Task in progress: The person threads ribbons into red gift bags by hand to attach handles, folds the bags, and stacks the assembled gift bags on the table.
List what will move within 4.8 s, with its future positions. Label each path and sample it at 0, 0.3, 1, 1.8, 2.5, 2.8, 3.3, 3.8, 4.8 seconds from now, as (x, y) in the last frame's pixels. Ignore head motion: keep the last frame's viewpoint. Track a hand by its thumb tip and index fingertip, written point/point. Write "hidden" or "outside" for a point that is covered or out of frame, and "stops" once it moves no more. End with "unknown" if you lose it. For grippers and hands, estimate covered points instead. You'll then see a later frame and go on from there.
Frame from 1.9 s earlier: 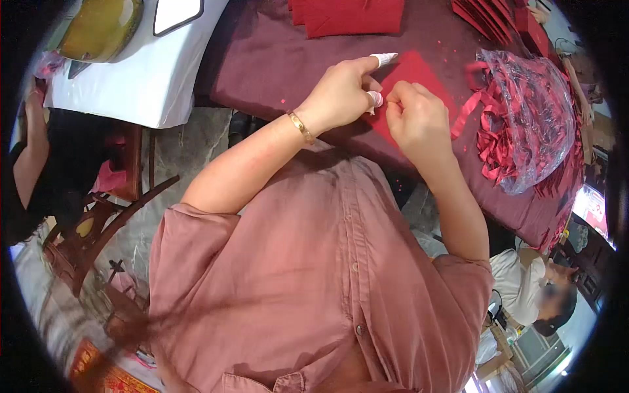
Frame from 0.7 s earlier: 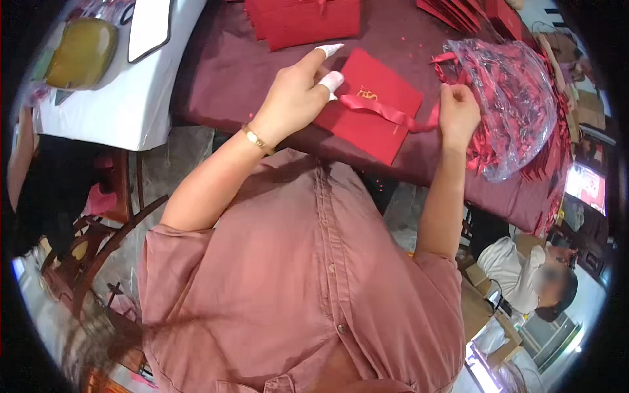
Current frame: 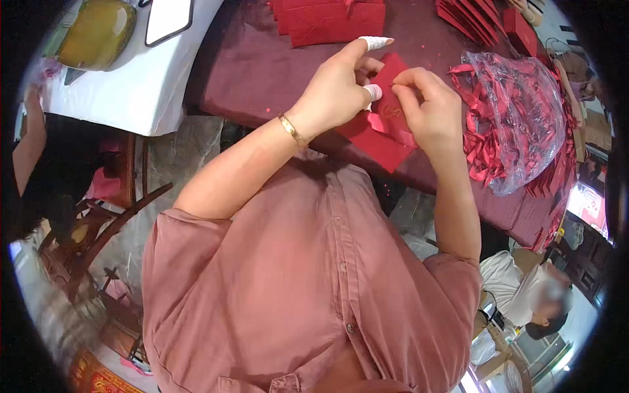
red gift bag with gold logo: (386, 118) (388, 121) (387, 130) (391, 102) (415, 134) (430, 116) (421, 116) (426, 117) (425, 121)
red satin ribbon: (401, 136) (398, 134) (397, 140) (425, 90) (429, 125) (448, 88) (442, 104) (434, 105) (440, 115)
left hand: (377, 89)/(385, 46) (379, 94)/(392, 48) (381, 101)/(384, 47) (364, 68)/(357, 21) (369, 97)/(421, 87) (381, 106)/(415, 47) (373, 131)/(419, 77) (361, 108)/(413, 80) (367, 67)/(371, 23)
right hand: (398, 85)/(403, 82) (399, 81)/(405, 77) (404, 87)/(408, 84) (460, 74)/(454, 71) (448, 108)/(440, 94) (462, 103)/(457, 88) (457, 104)/(453, 92) (459, 105)/(455, 98) (461, 112)/(457, 101)

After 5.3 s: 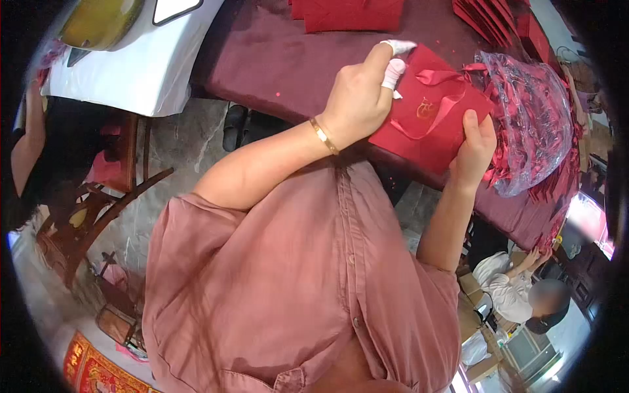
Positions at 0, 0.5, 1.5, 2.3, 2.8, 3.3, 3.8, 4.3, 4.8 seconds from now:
red gift bag with gold logo: (430, 110) (498, 112) (417, 101) (407, 103) (403, 106) (418, 96) (411, 115) (412, 116) (406, 119)
red satin ribbon: (447, 104) (412, 82) (438, 43) (414, 42) (413, 44) (405, 41) (404, 44) hidden hidden
red satin ribbon: hidden hidden (468, 80) (460, 80) (455, 79) (459, 79) (435, 122) (426, 143) (420, 141)
left hand: (399, 65)/(404, 49) (370, 46)/(365, 29) (397, 80)/(416, 50) (387, 81)/(400, 41) (385, 82)/(396, 47) (393, 90)/(412, 54) (394, 90)/(397, 59) (400, 79)/(411, 52) (404, 86)/(419, 54)
right hand: (471, 109)/(468, 97) (535, 140)/(536, 137) (473, 79)/(477, 74) (408, 85)/(414, 86) (403, 85)/(410, 87) (399, 90)/(411, 91) (462, 72)/(471, 86) (451, 90)/(445, 81) (419, 86)/(419, 89)

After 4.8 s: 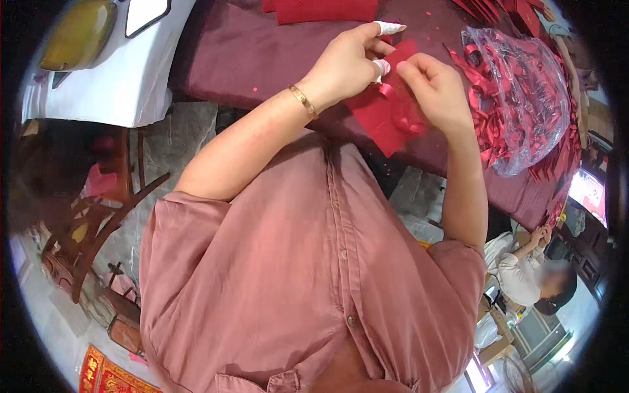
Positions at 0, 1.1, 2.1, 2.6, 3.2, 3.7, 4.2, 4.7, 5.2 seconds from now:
red gift bag with gold logo: (390, 102) (384, 108) (385, 121) (417, 84) (442, 85) (443, 89) (431, 93) (453, 94) (368, 97)
red satin ribbon: (408, 124) (399, 119) (404, 129) (450, 98) (465, 103) (453, 109) (451, 115) (372, 49) (387, 47)
left hand: (385, 67)/(399, 33) (383, 72)/(397, 36) (383, 77)/(401, 44) (384, 49)/outside (395, 86)/(430, 62) (360, 89)/(428, 77) (401, 42)/(409, 3) (347, 2)/outside (358, 84)/(371, 70)
right hand: (401, 66)/(402, 69) (403, 69)/(408, 75) (391, 74)/(403, 76) (461, 75)/(447, 64) (490, 80)/(480, 65) (481, 79)/(475, 70) (476, 81)/(470, 68) (498, 94)/(495, 82) (400, 68)/(405, 57)

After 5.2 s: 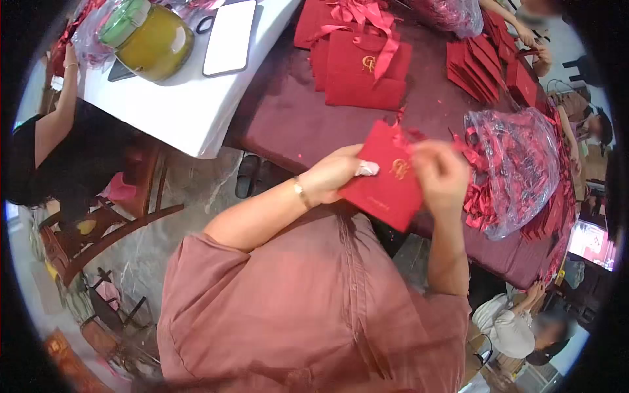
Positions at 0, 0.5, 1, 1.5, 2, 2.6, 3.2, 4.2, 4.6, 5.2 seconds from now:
red gift bag with gold logo: (387, 175) (320, 120) (337, 132) (383, 161) hidden hidden hidden hidden hidden hidden
red satin ribbon: (405, 138) (301, 72) (333, 94) hidden hidden hidden hidden hidden hidden hidden
small bunch of red gift bags: (368, 71) (376, 57) (471, 37) (423, 130) (387, 166) (376, 164) (380, 158) hidden hidden hidden
thick stack of red gift bags: (318, 59) (318, 59) (318, 59) (318, 59) (318, 59) (329, 31) (427, 57) (439, 131) (424, 124) (396, 115)
left hand: (382, 165)/(391, 154) (279, 127)/(298, 111) (311, 135)/(323, 122) (367, 131)/(391, 141) (378, 160)/(380, 150) (375, 158)/(381, 149) (375, 147)/(387, 145) (397, 170)/(385, 80) (393, 141)/(378, 106) (387, 140)/(380, 95)
right hand: (413, 156)/(417, 147) (382, 77)/(391, 72) (487, 79)/(479, 72) (449, 150)/(441, 149) (428, 97)/(432, 92) (360, 39)/(369, 43) (474, 82)/(460, 71) (420, 155)/(429, 133) (408, 147)/(425, 123) (373, 148)/(400, 74)

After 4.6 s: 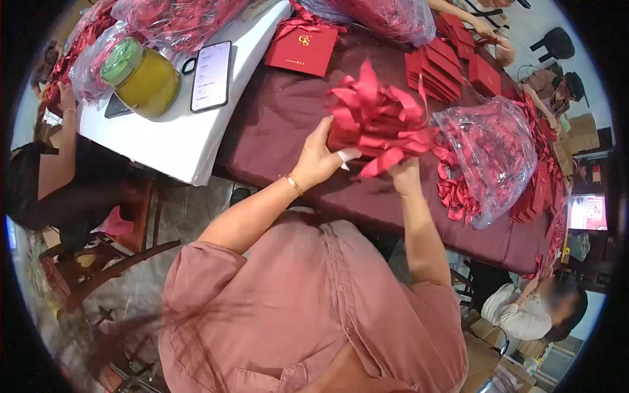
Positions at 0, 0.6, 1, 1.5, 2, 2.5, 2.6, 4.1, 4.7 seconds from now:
thick stack of red gift bags: (379, 128) (353, 123) (361, 138) (356, 140) (325, 157) (322, 161) (322, 161) (326, 129) (330, 117)
stack of red gift bags: (302, 48) (302, 48) (300, 46) (310, 35) (382, 81) (381, 82) (387, 78) (438, 67) (420, 77)
left hand: (358, 150)/(342, 122) (353, 150)/(342, 111) (363, 132)/(362, 125) (362, 132)/(360, 124) (312, 153)/(310, 140) (306, 158)/(307, 145) (305, 158)/(307, 146) (315, 124)/(315, 117) (298, 114)/(313, 118)
right hand: (376, 154)/(389, 131) (337, 156)/(351, 90) (314, 55)/(329, 58) (314, 24)/(317, 21) (395, 79)/(400, 76) (399, 79)/(410, 67) (408, 68)/(410, 62) (456, 75)/(450, 74) (432, 93)/(422, 89)

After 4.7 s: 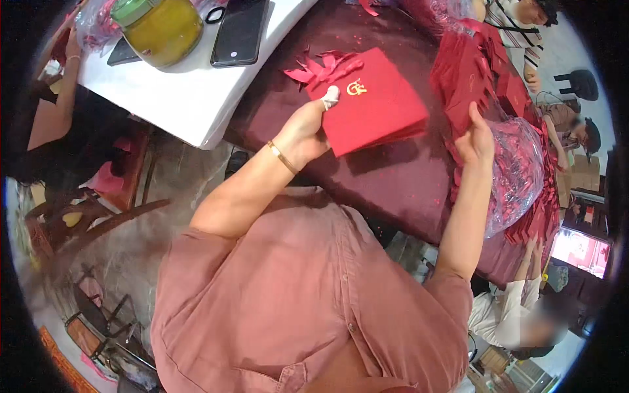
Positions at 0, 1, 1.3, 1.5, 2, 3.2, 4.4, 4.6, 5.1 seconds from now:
thick stack of red gift bags: (371, 101) (388, 133) (383, 135) (388, 132) (405, 118) (451, 155) (543, 255) (555, 238) (539, 231)
stack of red gift bags: (464, 84) (440, 72) (403, 122) hidden hidden hidden hidden hidden hidden
left hand: (334, 89)/(349, 97) (368, 109)/(377, 116) (346, 91)/(378, 105) (389, 135)/(381, 119) (376, 145)/(378, 91) (478, 117)/(465, 96) (431, 228)/(445, 207) (431, 227)/(441, 205) (419, 226)/(431, 204)
right hand: (471, 102)/(460, 94) (472, 83)/(460, 76) (421, 125)/(419, 123) (406, 138)/(416, 126) (403, 143)/(415, 122) (425, 182)/(456, 154) (540, 266)/(548, 264) (551, 253)/(561, 248) (520, 243)/(532, 234)

